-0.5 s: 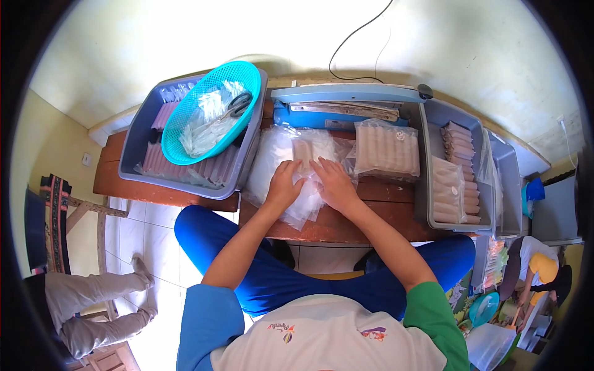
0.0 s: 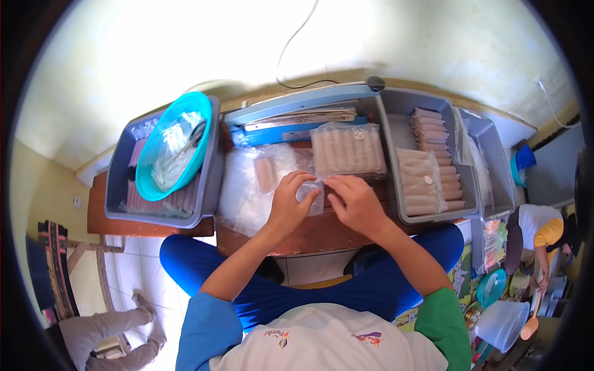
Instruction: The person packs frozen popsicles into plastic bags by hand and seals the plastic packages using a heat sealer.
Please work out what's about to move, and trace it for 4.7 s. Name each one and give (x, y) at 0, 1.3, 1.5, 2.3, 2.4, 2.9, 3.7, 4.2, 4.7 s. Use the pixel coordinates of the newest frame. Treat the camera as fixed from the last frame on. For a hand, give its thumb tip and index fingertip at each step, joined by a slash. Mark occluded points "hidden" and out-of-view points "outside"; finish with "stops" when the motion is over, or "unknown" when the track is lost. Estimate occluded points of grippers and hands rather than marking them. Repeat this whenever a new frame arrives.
light brown wrapped popsicle: hidden (428, 140) (428, 140) (435, 134) (435, 137) (342, 176) (305, 219) (292, 213) (280, 188)
left hand: (317, 190)/(313, 178) (422, 150)/(421, 142) (423, 150)/(421, 141) (429, 135)/(433, 124) (429, 138)/(433, 125) (336, 184)/(337, 167) (283, 216)/(286, 195) (280, 200)/(276, 197) (279, 196)/(275, 195)
right hand: (332, 199)/(328, 182) (432, 148)/(430, 142) (432, 148)/(427, 143) (436, 139)/(438, 129) (434, 142)/(438, 131) (360, 187)/(360, 178) (322, 220)/(317, 216) (299, 230)/(293, 218) (283, 214)/(278, 203)

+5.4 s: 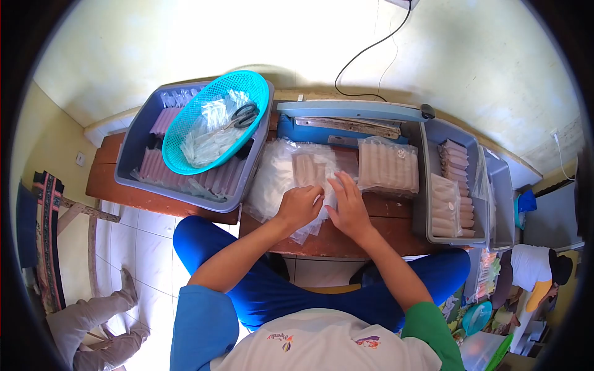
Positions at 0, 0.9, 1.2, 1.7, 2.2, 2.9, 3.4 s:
light brown wrapped popsicle: (321, 173) (317, 170) (315, 167) stops
left hand: (321, 198)/(320, 194) (319, 201)/(320, 198) (318, 201)/(321, 192) (309, 189)/(316, 174) (308, 187)/(314, 178) stops
right hand: (328, 205)/(332, 181) (324, 194)/(322, 165) (324, 190)/(317, 170) (322, 190)/(318, 170) stops

